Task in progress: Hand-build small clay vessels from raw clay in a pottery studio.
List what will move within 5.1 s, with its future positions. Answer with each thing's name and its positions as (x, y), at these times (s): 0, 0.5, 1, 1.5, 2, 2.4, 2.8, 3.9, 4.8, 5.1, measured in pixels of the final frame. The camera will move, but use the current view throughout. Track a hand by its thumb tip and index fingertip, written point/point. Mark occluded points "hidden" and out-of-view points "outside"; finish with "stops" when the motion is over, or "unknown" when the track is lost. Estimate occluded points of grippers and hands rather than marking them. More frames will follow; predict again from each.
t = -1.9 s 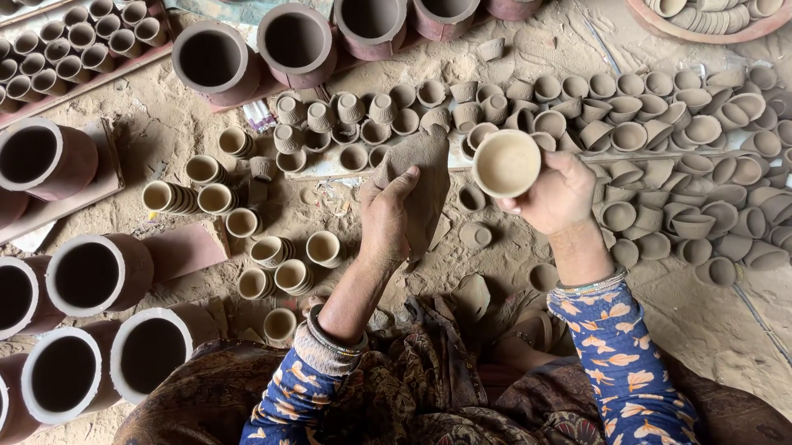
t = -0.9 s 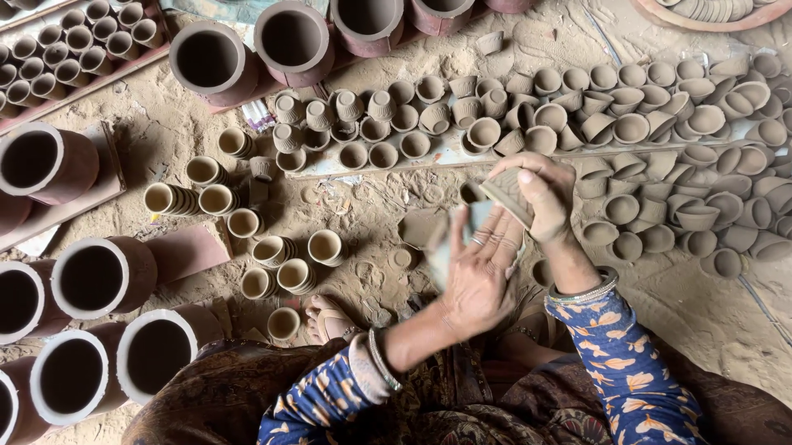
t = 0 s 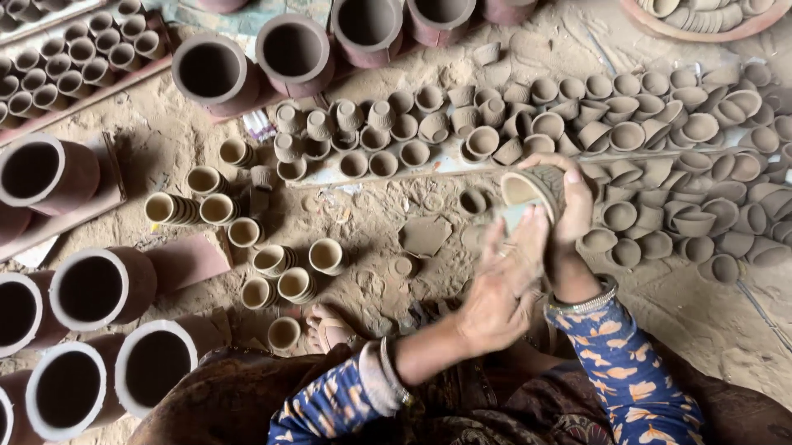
small ribbed clay cup: (533, 193) (544, 191) (510, 157) (534, 178) (530, 178) (499, 180) (498, 192) (485, 209) (473, 221) (468, 224)
sheet of sandpaper: (517, 229) (378, 155) (395, 161) (425, 169) (431, 177) (410, 175) (447, 204) (425, 207) (477, 226) (444, 213)
left hand: (527, 263)/(535, 212) (407, 181)/(395, 137) (404, 169)/(394, 133) (435, 178)/(429, 137) (443, 186)/(432, 139) (407, 171)/(406, 135) (475, 207)/(459, 160) (470, 201)/(474, 166) (533, 277)/(548, 218) (458, 215)/(453, 173)
right hand: (576, 168)/(536, 160) (580, 153)/(531, 164) (557, 132)/(505, 139) (562, 135)/(505, 164) (556, 137)/(513, 155) (534, 152)/(500, 150) (526, 159)/(487, 158) (503, 194)/(480, 202) (514, 210)/(486, 176) (453, 221)/(452, 206)

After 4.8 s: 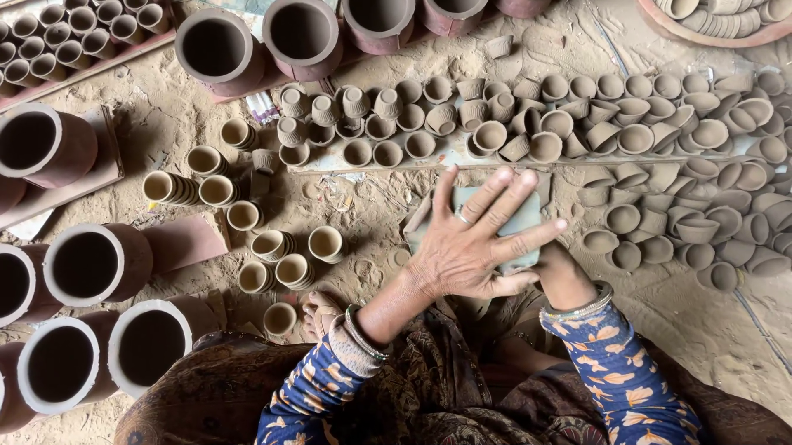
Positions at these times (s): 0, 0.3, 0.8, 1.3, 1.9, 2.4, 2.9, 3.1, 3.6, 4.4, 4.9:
small ribbed clay cup: (478, 219) (473, 223) (466, 229) (457, 238) (452, 179) (475, 178) (466, 178) (471, 173) (490, 163) (486, 176) (475, 174)
sheet of sandpaper: (485, 225) (452, 210) (479, 230) (436, 257) (440, 225) (439, 208) (439, 208) (440, 210) (430, 184) (433, 195) (446, 200)
left hand: (539, 279)/(558, 220) (466, 213)/(463, 170) (487, 213)/(486, 166) (448, 182)/(474, 177) (416, 167)/(442, 145) (413, 161)/(438, 138) (413, 159)/(441, 134) (418, 162)/(452, 144) (484, 198)/(470, 152) (476, 192)/(464, 155) (447, 170)/(451, 161)
right hand: (521, 210)/(494, 174) (458, 218)/(457, 203) (467, 204)/(452, 216) (480, 219)/(452, 205) (478, 183)/(469, 173) (494, 178)/(474, 156) (483, 185)/(470, 165) (476, 197)/(473, 178) (489, 187)/(486, 171) (488, 195)/(483, 178) (490, 196)/(485, 179)

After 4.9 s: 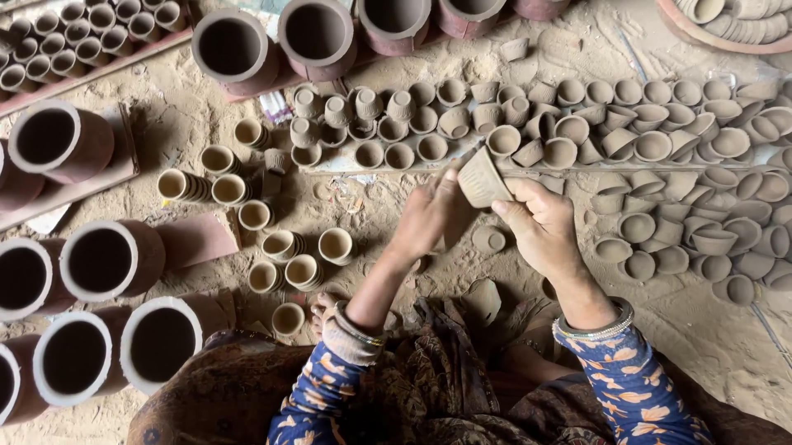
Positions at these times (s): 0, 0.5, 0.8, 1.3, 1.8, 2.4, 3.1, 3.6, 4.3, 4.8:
small ribbed clay cup: (484, 179) (503, 163) (493, 173) (490, 179) (496, 177) (487, 173) (499, 184) (473, 191) (486, 176) (483, 203)
sheet of sandpaper: (454, 204) (440, 202) (418, 194) (415, 201) (422, 207) (422, 172) (429, 195) (419, 191) (423, 160) (425, 203)
left hand: (456, 175)/(460, 165) (476, 205)/(474, 156) (465, 202)/(470, 157) (461, 204)/(465, 161) (469, 216)/(478, 171) (423, 194)/(425, 132) (478, 207)/(484, 162) (432, 196)/(457, 146) (422, 190)/(427, 138) (483, 198)/(481, 153)
right hand: (499, 202)/(494, 185) (510, 189)/(509, 170) (497, 198)/(494, 178) (497, 200)/(492, 177) (504, 197)/(500, 175) (510, 190)/(502, 170) (504, 194)/(496, 176) (496, 202)/(489, 180) (491, 209)/(490, 189) (477, 218)/(472, 217)

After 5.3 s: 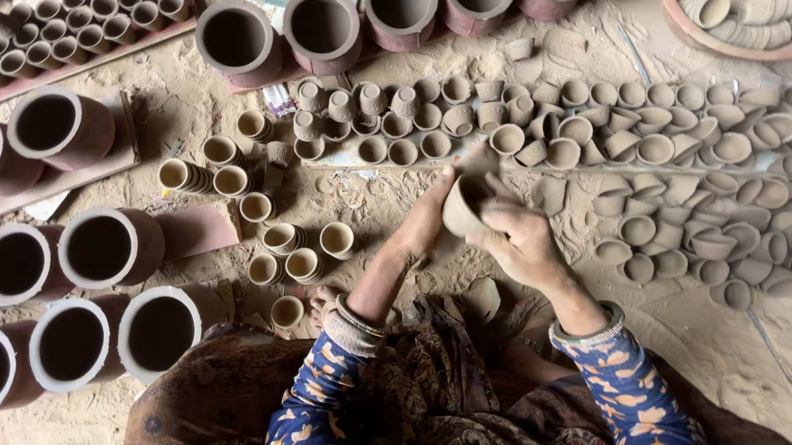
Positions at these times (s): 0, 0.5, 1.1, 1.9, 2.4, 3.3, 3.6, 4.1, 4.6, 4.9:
small ribbed clay cup: (468, 206) (478, 204) (509, 198) (504, 171) (489, 186) (447, 205) (444, 199) (487, 196) (481, 187) (454, 203)
sheet of sandpaper: (470, 167) (455, 168) (445, 213) (445, 205) (428, 154) (443, 169) (447, 168) (446, 211) (457, 203) (458, 179)
left hand: (450, 167)/(482, 157) (457, 170)/(465, 127) (511, 211)/(491, 158) (504, 212)/(491, 161) (419, 166)/(433, 131) (431, 179)/(452, 143) (429, 179)/(446, 163) (490, 212)/(475, 162) (476, 201)/(478, 172) (424, 176)/(457, 181)
right hand: (472, 226)/(477, 226) (482, 223)/(479, 208) (506, 200)/(502, 196) (506, 198)/(496, 184) (494, 212)/(492, 198) (452, 221)/(444, 228) (462, 217)/(454, 222) (473, 216)/(475, 214) (474, 210)/(473, 209) (453, 240)/(454, 232)

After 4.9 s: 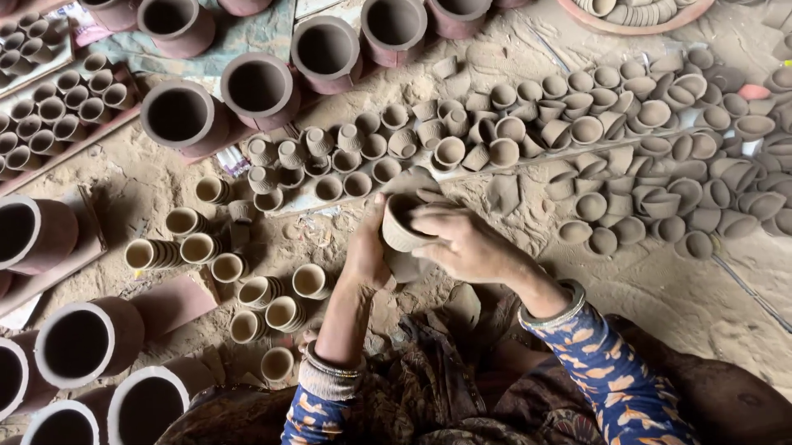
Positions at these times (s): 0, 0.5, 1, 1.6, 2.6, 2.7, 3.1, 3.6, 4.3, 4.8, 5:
small ribbed clay cup: (405, 222) (429, 205) (416, 222) (442, 201) (422, 217) (412, 222) (441, 207) (443, 200) (444, 202) (437, 206) (409, 234)
sheet of sandpaper: (410, 198) (406, 199) (415, 189) (399, 230) (410, 185) (420, 192) (394, 221) (406, 223) (408, 220) (413, 201) (436, 209)
left hand: (376, 201)/(411, 200) (415, 211)/(410, 175) (392, 201)/(417, 185) (438, 226)/(418, 180) (394, 200)/(415, 179) (386, 199)/(424, 197) (436, 218)/(416, 174) (440, 227)/(418, 177) (441, 224)/(421, 179) (424, 218)/(424, 184) (385, 202)/(428, 204)
right hand: (410, 258)/(409, 250) (431, 226)/(431, 229) (433, 235)/(435, 239) (435, 218)/(433, 214) (432, 231)/(430, 228) (417, 243)/(418, 228) (433, 224)/(431, 218) (435, 221)/(433, 223) (432, 222)/(430, 214) (436, 227)/(433, 221) (420, 260)/(417, 245)

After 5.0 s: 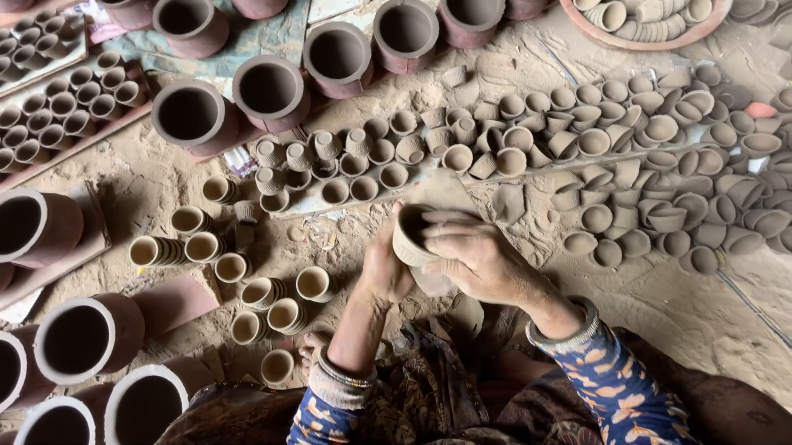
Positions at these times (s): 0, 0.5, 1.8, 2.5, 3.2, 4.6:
small ribbed clay cup: (416, 235) (434, 224) (421, 213) (412, 218) (402, 234) (408, 238)
sheet of sandpaper: (442, 210) (409, 196) (383, 210) (395, 202) (381, 201) (367, 205)
left hand: (391, 203)/(434, 206) (410, 207)/(427, 200) (395, 222)/(380, 187) (376, 221)/(413, 201) (357, 214)/(392, 187) (363, 218)/(354, 173)
right hand: (426, 261)/(423, 246) (425, 249)/(425, 229) (427, 238)/(422, 218) (409, 249)/(414, 239) (404, 259)/(407, 257) (413, 258)/(414, 258)

